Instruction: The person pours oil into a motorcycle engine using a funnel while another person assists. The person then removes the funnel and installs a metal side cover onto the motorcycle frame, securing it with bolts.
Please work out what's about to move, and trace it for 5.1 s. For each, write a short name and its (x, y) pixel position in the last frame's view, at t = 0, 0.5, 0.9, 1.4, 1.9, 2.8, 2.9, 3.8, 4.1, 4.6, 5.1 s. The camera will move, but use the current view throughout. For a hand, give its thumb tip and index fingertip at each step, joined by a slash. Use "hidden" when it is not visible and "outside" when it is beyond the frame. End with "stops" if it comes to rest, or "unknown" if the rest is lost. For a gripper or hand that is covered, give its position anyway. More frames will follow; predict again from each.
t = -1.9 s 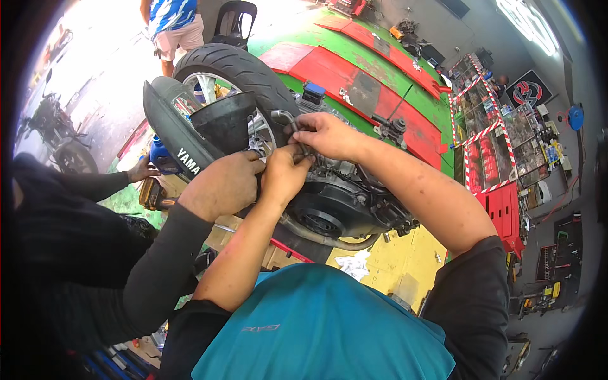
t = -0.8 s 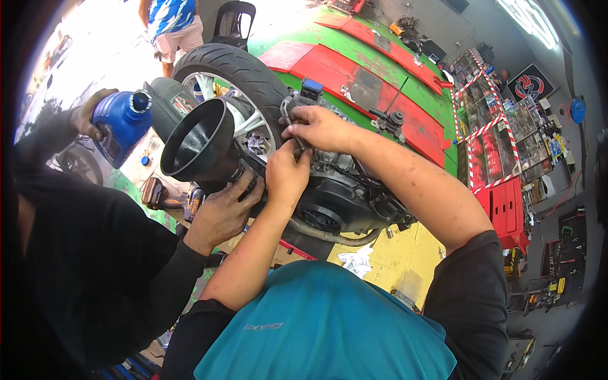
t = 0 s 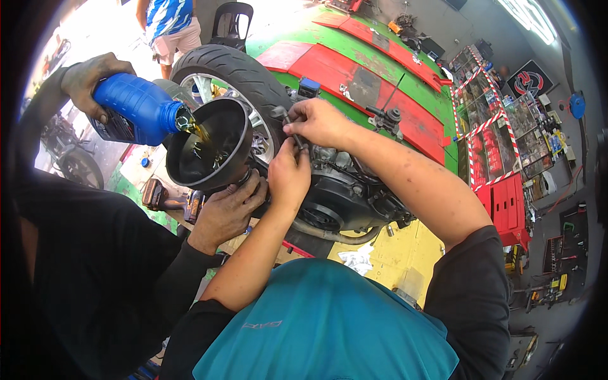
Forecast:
curved grey rubber hose: (291, 127) (290, 124) (289, 123) (308, 107) (335, 121) (325, 123) (323, 122) (307, 121) (305, 125) (306, 125) (310, 119)
left hand: (308, 151)/(297, 144) (309, 153)/(294, 137) (309, 158)/(290, 138) (311, 167)/(307, 141) (320, 162)/(317, 153) (321, 166)/(317, 163) (321, 166)/(318, 163) (325, 146)/(319, 147) (323, 148)/(321, 144) (327, 148)/(322, 146) (326, 143)/(319, 142)
right hand: (284, 133)/(293, 124) (283, 132)/(294, 128) (279, 132)/(299, 128) (302, 108)/(302, 104) (336, 112)/(331, 109) (322, 121)/(315, 119) (319, 122)/(314, 119) (301, 130)/(322, 124) (300, 125)/(299, 127) (296, 126)/(297, 124) (300, 129)/(312, 121)

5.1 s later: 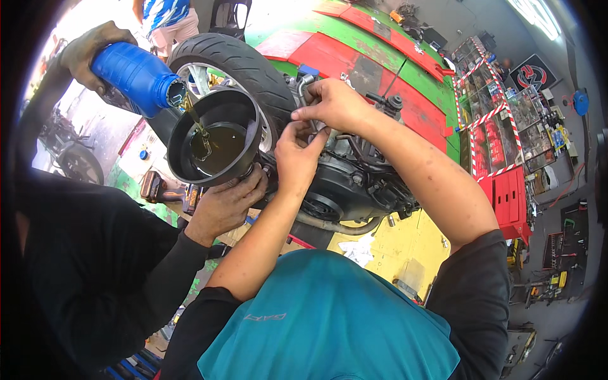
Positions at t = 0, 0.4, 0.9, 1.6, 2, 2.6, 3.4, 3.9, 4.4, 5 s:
curved grey rubber hose: (306, 106) (306, 111) (307, 112) (305, 112) (303, 112) (305, 118) (302, 111) (320, 125) (320, 127) (319, 139)
left hand: (323, 130)/(316, 130) (322, 132)/(318, 129) (322, 136)/(315, 133) (325, 136)/(321, 131) (323, 138)/(323, 133) (327, 154)/(312, 129) (331, 157)/(314, 134) (332, 158)/(306, 127) (340, 158)/(307, 125) (333, 157)/(310, 130)
right hand: (296, 117)/(309, 109) (295, 117)/(310, 113) (293, 121)/(309, 109) (295, 122)/(302, 114) (296, 121)/(302, 117) (299, 114)/(297, 114) (296, 116)/(308, 112) (340, 134)/(328, 127) (347, 135)/(325, 131) (343, 154)/(343, 150)

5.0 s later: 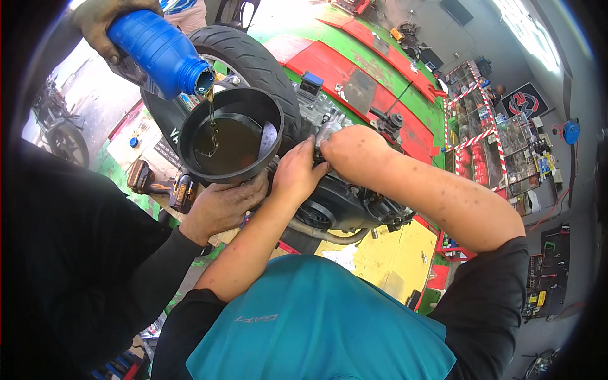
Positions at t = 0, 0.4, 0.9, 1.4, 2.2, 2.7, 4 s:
right hand: (341, 164)/(342, 161) (334, 163)/(336, 157) (340, 149)/(324, 143) (336, 150)/(345, 144) (332, 160)/(349, 156) (329, 160)/(345, 155) (328, 146)/(334, 140)

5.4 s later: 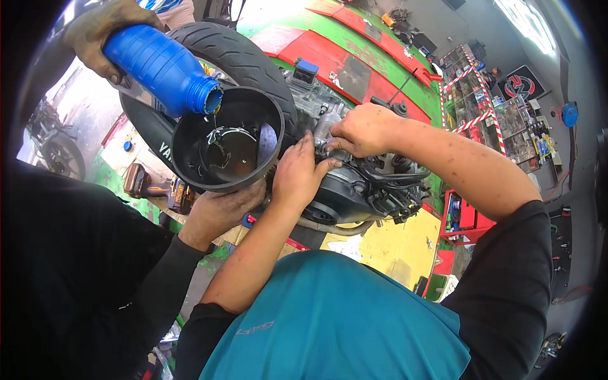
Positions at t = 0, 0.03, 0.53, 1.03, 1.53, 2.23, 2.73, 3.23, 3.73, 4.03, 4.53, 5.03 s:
curved grey rubber hose: (324, 149) (324, 149) (324, 151) (325, 150) (310, 139) (303, 136) (307, 146) (312, 133) (301, 130) (305, 130) (308, 131) (311, 131)
left hand: (336, 163)/(306, 133) (336, 163)/(306, 133) (336, 164)/(306, 132) (336, 163)/(305, 130) (337, 166)/(283, 122) (331, 166)/(289, 123) (325, 156)/(288, 115) (333, 162)/(290, 120) (332, 160)/(297, 123) (332, 161)/(296, 121) (320, 159)/(293, 118) (333, 161)/(286, 116)
right hand: (333, 149)/(346, 142) (333, 149)/(346, 143) (333, 153)/(350, 148) (332, 148)/(353, 146) (320, 139)/(319, 132) (337, 139)/(307, 136) (322, 163)/(322, 153) (337, 132)/(319, 128) (325, 122)/(303, 122) (330, 127)/(307, 125) (311, 162)/(312, 153) (331, 132)/(320, 128)

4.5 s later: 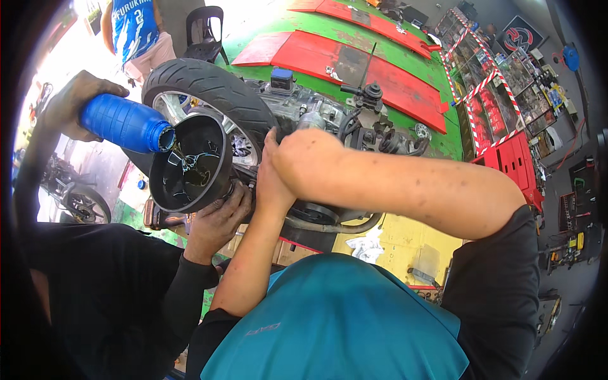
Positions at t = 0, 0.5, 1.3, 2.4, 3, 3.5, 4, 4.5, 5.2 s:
curved grey rubber hose: (291, 138) (294, 137) (292, 140) (294, 136) (287, 137) (290, 141) (291, 146) (295, 150) (290, 143)
right hand: (295, 170)/(295, 159) (314, 133)/(303, 132) (312, 129)/(298, 130) (316, 133)/(301, 130) (306, 124)/(290, 129) (318, 134)/(307, 131) (298, 144)/(310, 129) (305, 157)/(315, 149) (295, 142)/(317, 134)

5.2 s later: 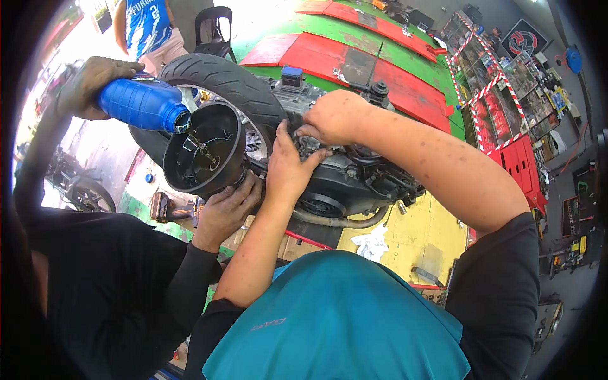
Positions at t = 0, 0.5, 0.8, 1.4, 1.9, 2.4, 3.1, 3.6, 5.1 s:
curved grey rubber hose: (299, 137) (298, 138) (295, 136) (299, 138) (300, 143) (303, 143) (302, 140) (301, 136) (312, 141)
left hand: (327, 153)/(281, 122) (328, 157)/(280, 125) (329, 157)/(283, 127) (329, 158)/(283, 128) (325, 155)/(282, 124) (316, 155)/(283, 123) (315, 150)/(282, 120) (321, 148)/(284, 119) (325, 152)/(297, 130)
right hand: (304, 136)/(324, 129) (305, 138)/(314, 127) (302, 138)/(306, 126) (304, 141)/(310, 126) (307, 142)/(322, 135) (307, 148)/(324, 141) (312, 152)/(320, 140) (305, 140)/(323, 132) (321, 144)/(340, 135)

